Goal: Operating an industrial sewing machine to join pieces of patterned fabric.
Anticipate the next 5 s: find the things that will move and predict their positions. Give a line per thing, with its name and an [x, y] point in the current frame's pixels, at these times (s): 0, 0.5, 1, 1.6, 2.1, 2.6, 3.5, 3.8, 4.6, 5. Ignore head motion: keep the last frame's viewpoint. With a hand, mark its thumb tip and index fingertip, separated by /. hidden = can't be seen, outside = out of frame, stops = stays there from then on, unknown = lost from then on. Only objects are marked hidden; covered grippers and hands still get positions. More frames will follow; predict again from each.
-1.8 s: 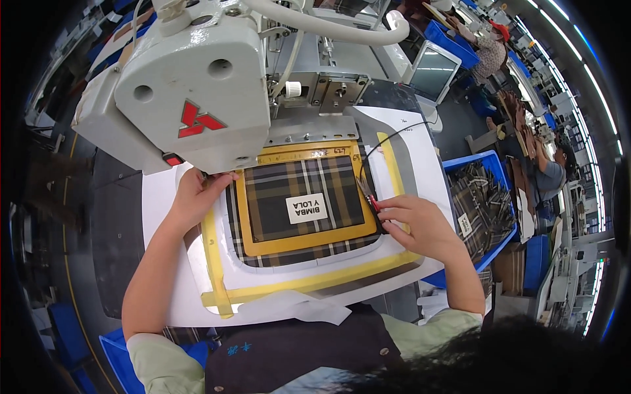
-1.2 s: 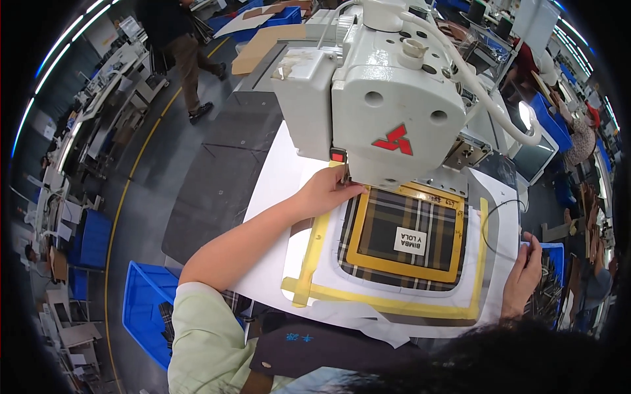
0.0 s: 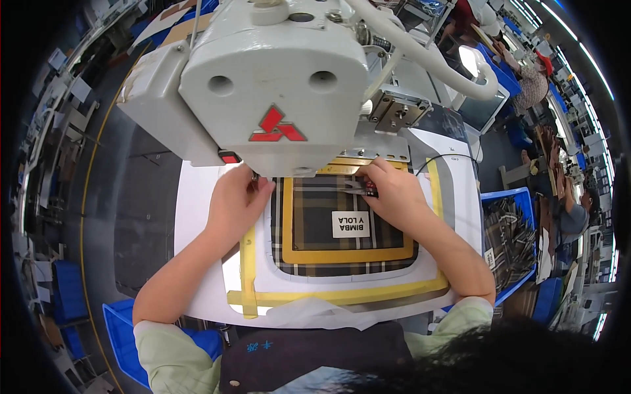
red-handled thread snips: [359, 186] [366, 201] hidden hidden hidden hidden hidden hidden hidden hidden
plaid fabric piece with white label: [347, 214] [341, 216] [330, 220] [293, 255] [292, 256] [294, 257] [291, 252] [285, 254] [276, 256] [287, 253]
left hand: [267, 189]/[260, 190] [314, 223]/[321, 189] [281, 218]/[300, 204] [266, 215]/[283, 206] [267, 213]/[282, 206] [271, 213]/[286, 205] [272, 212]/[285, 204] [268, 212]/[281, 203] [263, 212]/[272, 203] [269, 214]/[282, 205]
right hand: [364, 195]/[360, 175] [366, 211]/[359, 185] [340, 258]/[324, 247] [304, 191]/[324, 183] [303, 190]/[319, 182] [301, 187]/[315, 180] [298, 187]/[311, 178] stops

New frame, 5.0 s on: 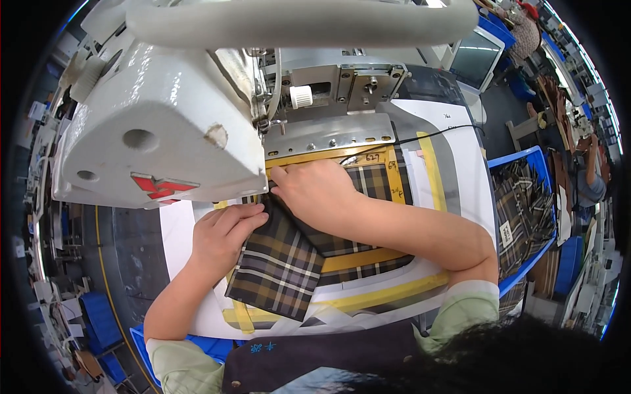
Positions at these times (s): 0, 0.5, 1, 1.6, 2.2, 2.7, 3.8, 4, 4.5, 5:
red-handled thread snips: hidden hidden hidden [404, 158] [427, 161] [444, 165] stops
plaid fabric piece with white label: [277, 262] [277, 264] [279, 264] [287, 268] [332, 216] [329, 216] [323, 223] [323, 224] [325, 222] [328, 221]
left hand: [249, 227]/[260, 215] [245, 226]/[257, 217] [254, 230]/[266, 219] [273, 231]/[281, 219] [300, 252]/[311, 229] [268, 198]/[268, 185] [268, 191]/[259, 181] [268, 192]/[258, 189] [269, 216]/[266, 200] [275, 216]/[268, 189]
right hand: [275, 193]/[288, 183] [277, 193]/[289, 180] [276, 191]/[285, 177] [396, 165]/[403, 152] [310, 162]/[316, 158] [313, 195]/[309, 188] [281, 190]/[283, 182] [278, 183]/[281, 178] [283, 179]/[286, 175] [282, 177]/[285, 171]

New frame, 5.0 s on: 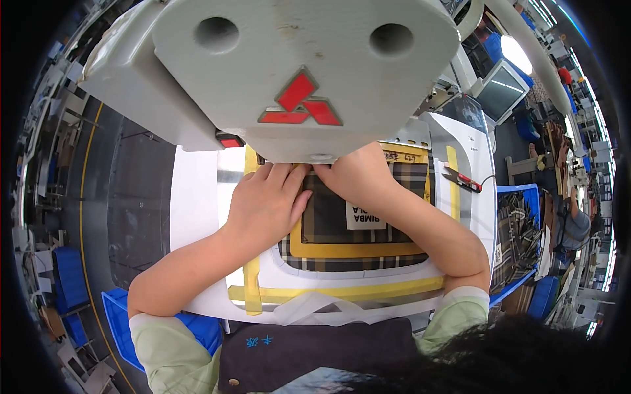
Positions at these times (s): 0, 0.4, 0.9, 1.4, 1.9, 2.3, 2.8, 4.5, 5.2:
left hand: [303, 194]/[305, 165] [304, 195]/[304, 163] [306, 191]/[306, 158] [266, 175]/[266, 153] [250, 174]/[250, 160] [253, 172]/[251, 157] [258, 171]/[254, 162] [240, 175]/[240, 171] [247, 180]/[246, 172]
right hand: [318, 157]/[322, 152] [321, 155]/[321, 145] [339, 156]/[346, 142] [476, 127]/[479, 129] [487, 119]/[489, 114] [496, 114]/[496, 112] [492, 116]/[493, 112] [474, 145]/[473, 135] [469, 133]/[463, 128]

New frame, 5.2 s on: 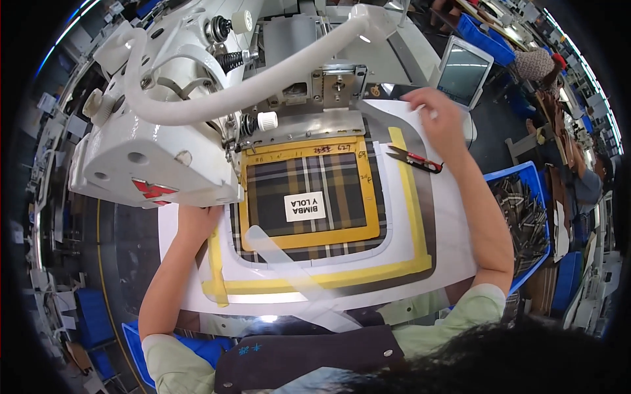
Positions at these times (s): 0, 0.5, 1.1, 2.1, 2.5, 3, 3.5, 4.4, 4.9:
left hand: [217, 199]/[216, 192] [243, 245]/[249, 228] [253, 247]/[257, 219] [260, 245]/[260, 216] [262, 245]/[260, 215] [261, 251]/[258, 216] [259, 245]/[257, 210] [293, 235]/[295, 189] [294, 234]/[297, 189]
right hand: [420, 114]/[410, 110] [276, 193]/[262, 184] [277, 193]/[263, 182] [284, 184]/[268, 177] [286, 187]/[272, 180] [285, 195]/[273, 187] [301, 194]/[288, 186] [341, 213]/[349, 181] [342, 211]/[349, 179]

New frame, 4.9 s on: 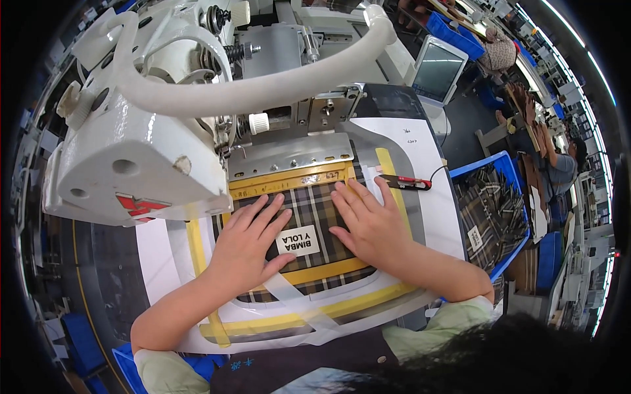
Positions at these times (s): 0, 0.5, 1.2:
left hand: [288, 257]/[287, 212] [288, 256]/[286, 211] [268, 259]/[259, 223]
right hand: [334, 228]/[338, 195] [339, 226]/[338, 195] [347, 222]/[342, 193]

